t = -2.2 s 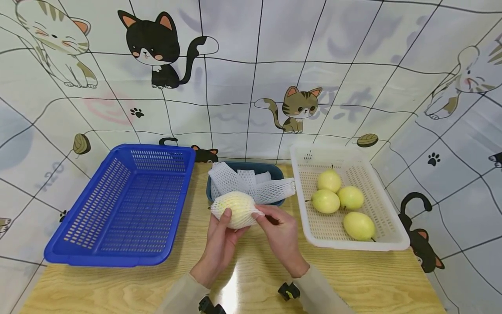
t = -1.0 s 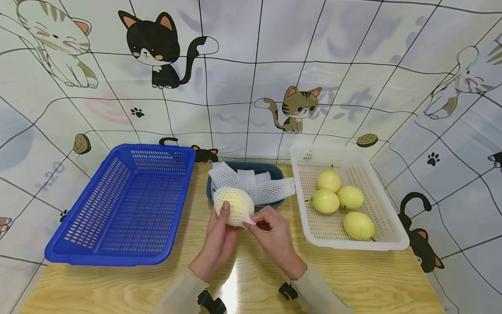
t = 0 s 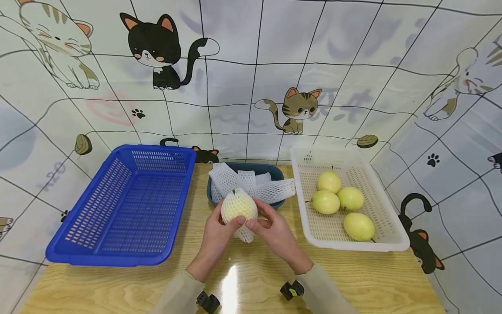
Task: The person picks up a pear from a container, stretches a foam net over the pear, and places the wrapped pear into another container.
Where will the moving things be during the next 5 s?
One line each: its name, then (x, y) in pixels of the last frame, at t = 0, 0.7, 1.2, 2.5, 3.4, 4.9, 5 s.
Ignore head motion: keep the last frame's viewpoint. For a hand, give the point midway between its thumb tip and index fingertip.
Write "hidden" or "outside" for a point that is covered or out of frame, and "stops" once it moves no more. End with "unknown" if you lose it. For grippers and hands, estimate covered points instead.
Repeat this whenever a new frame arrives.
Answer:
yellow pear: (239, 209) (244, 213) (246, 213) (191, 146) (170, 173) hidden (172, 183)
white foam net: (240, 215) (244, 218) (246, 217) (189, 154) (169, 181) (170, 187) (170, 187)
left hand: (241, 203) (246, 209) (245, 210) (192, 140) (167, 172) (187, 156) (193, 159)
right hand: (252, 209) (257, 206) (255, 207) (270, 205) (263, 224) (284, 212) (292, 208)

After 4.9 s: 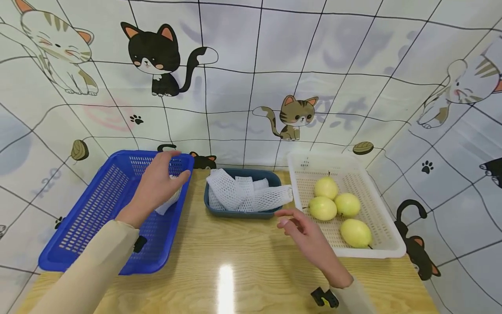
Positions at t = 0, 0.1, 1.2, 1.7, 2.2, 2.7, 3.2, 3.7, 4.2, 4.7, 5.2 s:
yellow pear: (322, 208) (322, 208) (322, 208) (322, 208) (320, 206) (322, 206) (324, 200) (325, 192) (307, 194) (258, 227) (244, 243)
left hand: (185, 162) (192, 164) (224, 220) (225, 222) (224, 223) (223, 224) (222, 222) stops
right hand: (281, 217) (290, 214) (322, 188) (314, 203) (315, 211) (317, 212) (319, 201) (324, 189) (306, 191) (258, 226) (245, 242)

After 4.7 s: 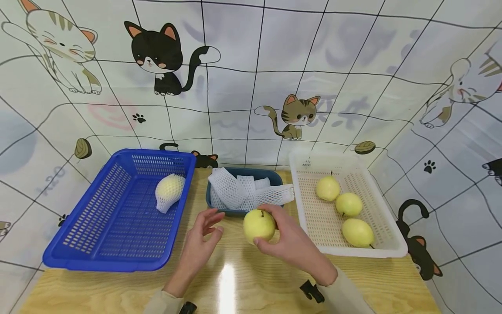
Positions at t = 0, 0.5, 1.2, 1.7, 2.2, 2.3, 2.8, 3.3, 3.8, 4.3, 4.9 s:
yellow pear: (259, 226) (245, 242) (243, 245) stops
white foam net: (272, 196) (272, 196) (272, 196) (272, 196) (272, 196) (272, 196) (273, 197) (272, 198) (273, 188) (259, 204) (249, 206)
left hand: (223, 219) (223, 217) (225, 217) (224, 216) (222, 216) (222, 216) (226, 221) (226, 220) (223, 214) (233, 207) (229, 207)
right hand: (260, 225) (246, 241) (243, 244) (249, 241) (280, 209) (288, 199) (294, 186) (289, 189) (291, 182) (281, 196) (269, 200)

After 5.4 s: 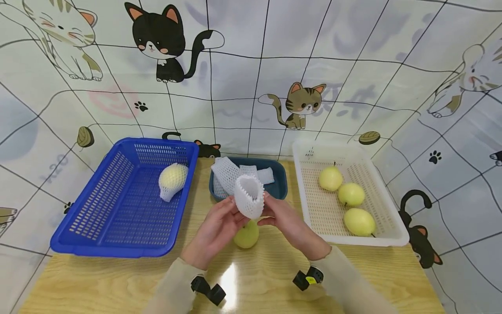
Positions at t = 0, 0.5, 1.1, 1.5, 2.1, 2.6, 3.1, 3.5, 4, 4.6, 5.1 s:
white foam net: (249, 196) (258, 205) (254, 201) (252, 192) (251, 213) (249, 217) (245, 223) (245, 225) (246, 228) stops
left hand: (243, 197) (246, 203) (242, 198) (237, 194) (238, 202) (234, 201) (232, 213) (231, 217) (232, 223) (232, 225) (232, 232)
right hand: (261, 197) (258, 203) (259, 197) (264, 197) (256, 210) (255, 211) (256, 218) stops

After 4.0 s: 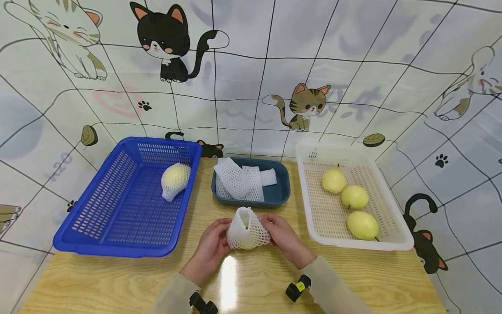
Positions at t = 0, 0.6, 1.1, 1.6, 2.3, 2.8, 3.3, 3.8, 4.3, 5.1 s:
left hand: (234, 224) (234, 226) (234, 233) (236, 231) (235, 234) (235, 235) (235, 235) (235, 234) (235, 234) (248, 230)
right hand: (260, 223) (261, 222) (262, 221) (262, 221) (265, 229) (265, 231) (266, 231) (266, 231) (268, 228) (254, 231)

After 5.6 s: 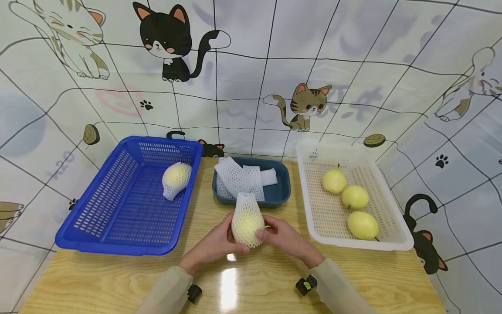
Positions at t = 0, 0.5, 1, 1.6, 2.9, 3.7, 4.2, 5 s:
yellow pear: (248, 228) (249, 227) (250, 226) (249, 223) (259, 214) (259, 215) (259, 214) (253, 215)
white foam net: (248, 222) (249, 221) (250, 220) (249, 218) (258, 210) (256, 212) (257, 210) (250, 210)
left hand: (251, 228) (250, 229) (249, 227) (247, 222) (253, 221) (250, 214) (243, 203) (252, 206)
right hand: (256, 224) (254, 228) (254, 231) (253, 230) (260, 214) stops

